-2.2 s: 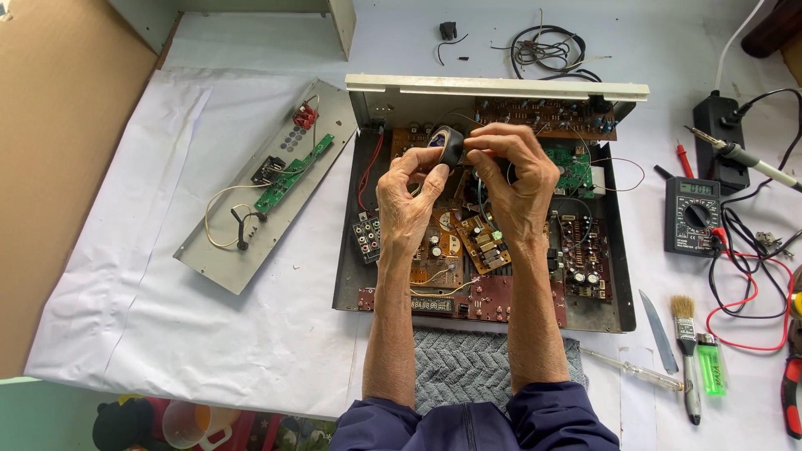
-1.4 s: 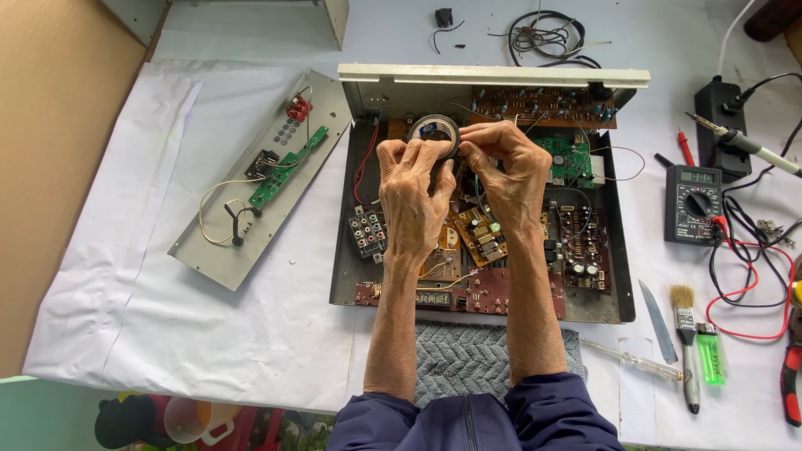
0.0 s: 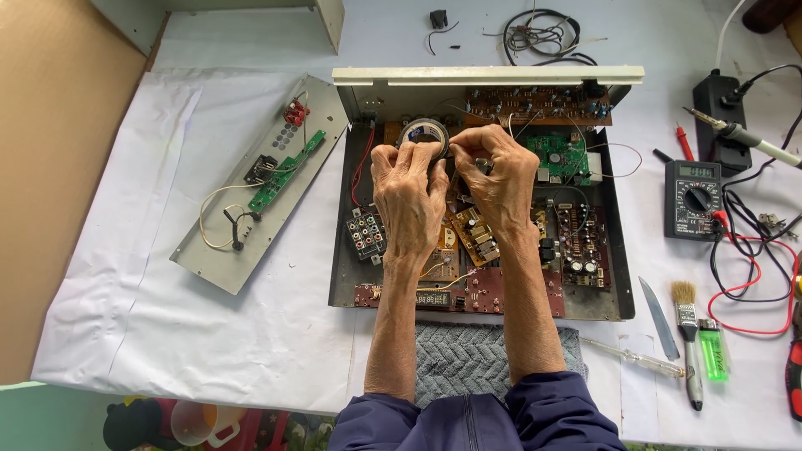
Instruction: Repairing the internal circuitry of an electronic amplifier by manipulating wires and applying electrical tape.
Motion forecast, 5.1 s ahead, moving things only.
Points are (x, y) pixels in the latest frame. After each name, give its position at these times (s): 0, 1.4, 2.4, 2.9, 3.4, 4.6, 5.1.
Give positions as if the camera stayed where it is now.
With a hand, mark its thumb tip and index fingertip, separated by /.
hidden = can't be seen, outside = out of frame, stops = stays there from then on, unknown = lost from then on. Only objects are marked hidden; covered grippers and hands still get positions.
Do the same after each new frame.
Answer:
roll of black electrical tape: (424, 138) (423, 139) (436, 149) (435, 137) (423, 143) (505, 185) (495, 184)
left hand: (441, 162)/(441, 150) (435, 155)/(436, 145) (448, 163)/(443, 159) (448, 156)/(444, 151) (441, 155)/(407, 114) (512, 213)/(535, 165) (502, 199)/(502, 137)
right hand: (453, 144)/(453, 145) (446, 133)/(450, 128) (487, 128)/(470, 143) (453, 133)/(458, 129) (441, 139)/(441, 141) (574, 113)/(572, 118) (532, 128)/(536, 131)

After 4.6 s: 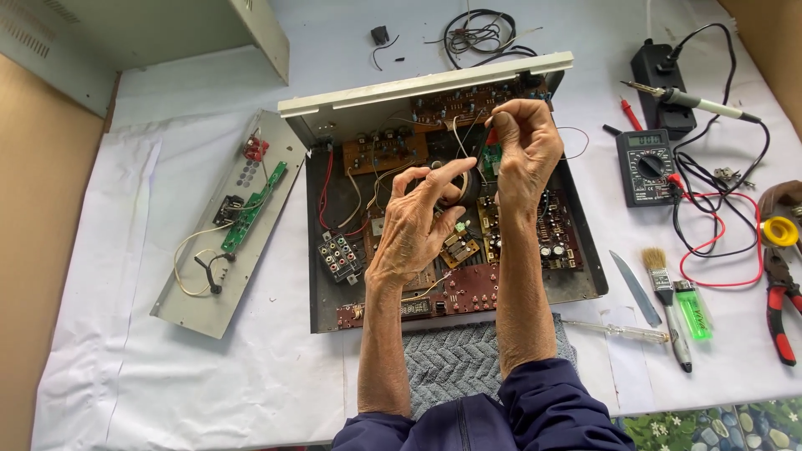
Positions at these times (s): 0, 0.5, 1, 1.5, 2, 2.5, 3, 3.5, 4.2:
roll of black electrical tape: (449, 184) (439, 184) (437, 193) (439, 213) (440, 230) (445, 237) (409, 197) (376, 210) (385, 206)
left hand: (462, 209)/(469, 161) (452, 197)/(437, 139) (443, 198)/(445, 150) (444, 228)/(465, 171) (445, 241)/(475, 196) (451, 242)/(483, 207) (407, 200)/(379, 147) (345, 214)/(300, 152) (356, 206)/(323, 149)
right hand: (498, 105)/(497, 110) (461, 126)/(464, 128) (471, 131)/(476, 130) (460, 156)/(466, 126) (471, 176)/(464, 115) (513, 140)/(510, 102) (446, 156)/(445, 157) (417, 186)/(413, 170) (412, 159)/(419, 152)

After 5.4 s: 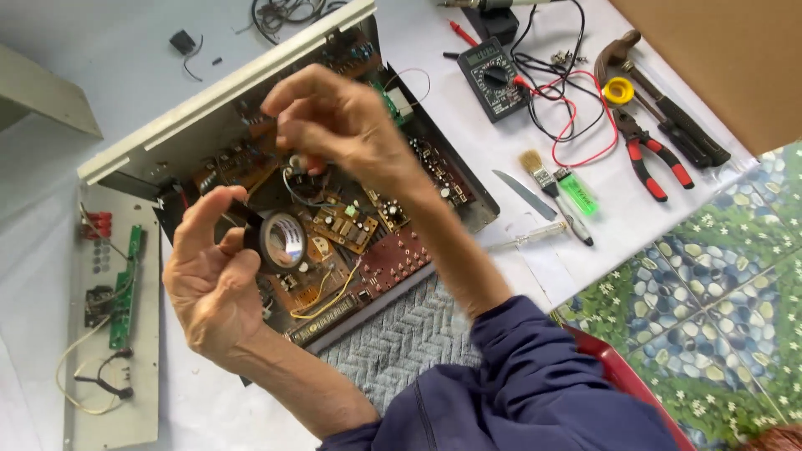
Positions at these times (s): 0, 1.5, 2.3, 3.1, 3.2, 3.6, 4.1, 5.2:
roll of black electrical tape: (278, 239) (224, 272) (273, 254) hidden hidden hidden hidden (336, 247)
thin metal knife blade: (525, 195) (530, 166) (319, 210) (319, 201) (318, 199) (313, 194) hidden hidden
left hand: (246, 259)/(215, 199) (271, 237)/(235, 187) (302, 226)/(286, 179) (309, 222)/(297, 170) (310, 220)/(299, 170) (307, 216)/(301, 167) (318, 214)/(311, 165) (343, 236)/(316, 166)
right hand: (281, 129)/(273, 117) (538, 182)/(542, 168) (340, 212)/(309, 160) (328, 205)/(307, 159) (327, 202)/(307, 151) (317, 199)/(307, 141) (312, 197)/(301, 135) (420, 183)/(420, 171)

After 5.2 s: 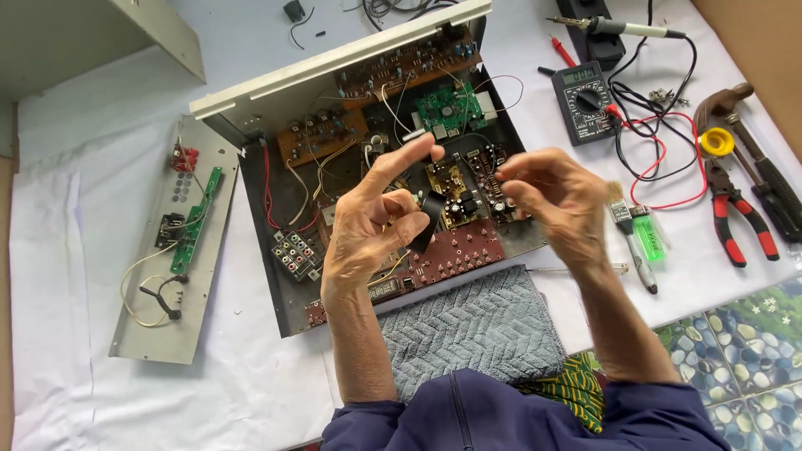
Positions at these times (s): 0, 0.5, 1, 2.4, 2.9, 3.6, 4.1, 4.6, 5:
roll of black electrical tape: (426, 220) (421, 220) (597, 156) (582, 170) stops
short strip of black tape: (415, 135) (407, 141) (354, 119) (318, 153) (331, 145) (400, 107) (394, 108) stops
red wires: (267, 190) (267, 190) (267, 190) (267, 190) (267, 190) (267, 190) (267, 190) (264, 172) (259, 190)
left hand: (425, 214)/(423, 142) (419, 222)/(410, 152) (389, 185)/(363, 127) (268, 211)/(333, 175) (301, 199)/(342, 170) (262, 182)/(264, 176) (295, 186)/(294, 182) (295, 200)/(295, 193) (270, 222)/(274, 218)
right hand: (506, 184)/(508, 172) (442, 221)/(428, 172) (610, 149)/(605, 128) (355, 142)/(342, 158) (347, 140)/(350, 145) (411, 96)/(419, 99) (402, 95)/(412, 99) (397, 93)/(405, 97) (398, 96)/(411, 99)

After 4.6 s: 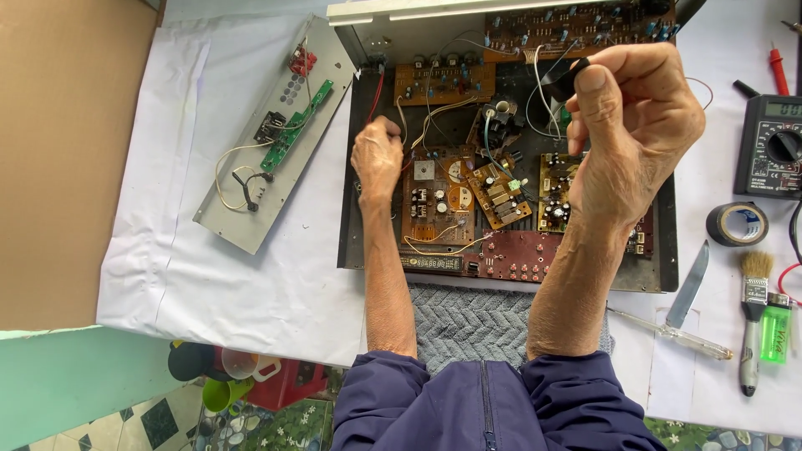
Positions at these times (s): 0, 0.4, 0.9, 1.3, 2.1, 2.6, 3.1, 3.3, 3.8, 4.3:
short strip of black tape: (565, 79) (567, 83) (558, 82) (555, 82) (552, 82) (544, 80) stops
red wires: (376, 100) (367, 119) (363, 116) (360, 116) (361, 117) (357, 125) (364, 125) stops
left hand: (393, 139)/(395, 132) (364, 154)/(370, 152) (374, 153)/(380, 153) (386, 168)/(396, 163) (396, 160)/(402, 158) (351, 136)/(351, 138) (366, 150)/(359, 153) (365, 154)/(360, 155) (370, 142)/(369, 148) (365, 144)/(365, 143)
right hand: (591, 66)/(590, 73) (590, 70)/(596, 76) (583, 66)/(591, 75) (576, 67)/(588, 74) (575, 65)/(584, 72) (564, 65)/(576, 74) (566, 66)/(580, 74) (566, 67)/(577, 74) (562, 66)/(577, 73) (560, 64)/(576, 70)

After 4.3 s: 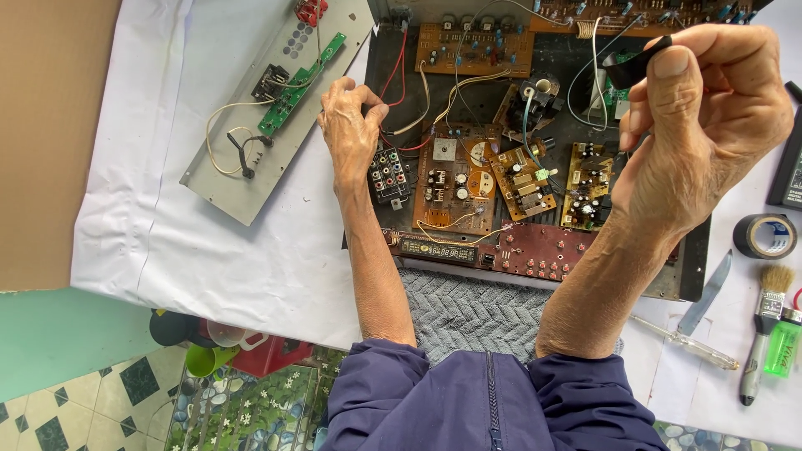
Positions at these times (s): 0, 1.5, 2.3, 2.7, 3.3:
short strip of black tape: (637, 64) (637, 62) (637, 63) (671, 56) (691, 55)
left hand: (382, 114)/(381, 112) (407, 118)/(409, 120) (415, 111)/(423, 113) (374, 87)/(378, 82) (359, 112)/(363, 112)
right hand: (673, 48)/(676, 56) (674, 46)/(673, 54) (674, 47)/(674, 58) (714, 41)/(713, 58) (726, 56)/(714, 48)

